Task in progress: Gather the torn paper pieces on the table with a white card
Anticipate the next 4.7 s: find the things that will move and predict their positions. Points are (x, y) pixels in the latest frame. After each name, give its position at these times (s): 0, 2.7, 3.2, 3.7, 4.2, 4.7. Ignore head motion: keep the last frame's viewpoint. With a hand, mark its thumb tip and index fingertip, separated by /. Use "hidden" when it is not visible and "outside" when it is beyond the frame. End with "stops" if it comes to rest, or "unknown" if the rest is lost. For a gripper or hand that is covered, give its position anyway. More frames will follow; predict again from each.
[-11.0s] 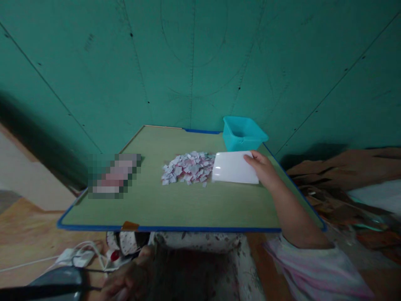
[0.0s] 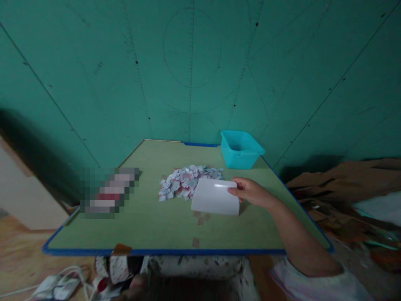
white card: (216, 196) (209, 221) (210, 232) (208, 211) (202, 226) (221, 275)
few pink paper scraps: (201, 218) (203, 243) (204, 255) hidden hidden hidden
speckled waste bin: hidden hidden hidden (210, 294) outside outside
right hand: (227, 190)/(232, 192) (221, 211)/(226, 212) (223, 224)/(227, 221) (221, 205)/(225, 204) (216, 218)/(223, 219) (253, 292)/(253, 289)

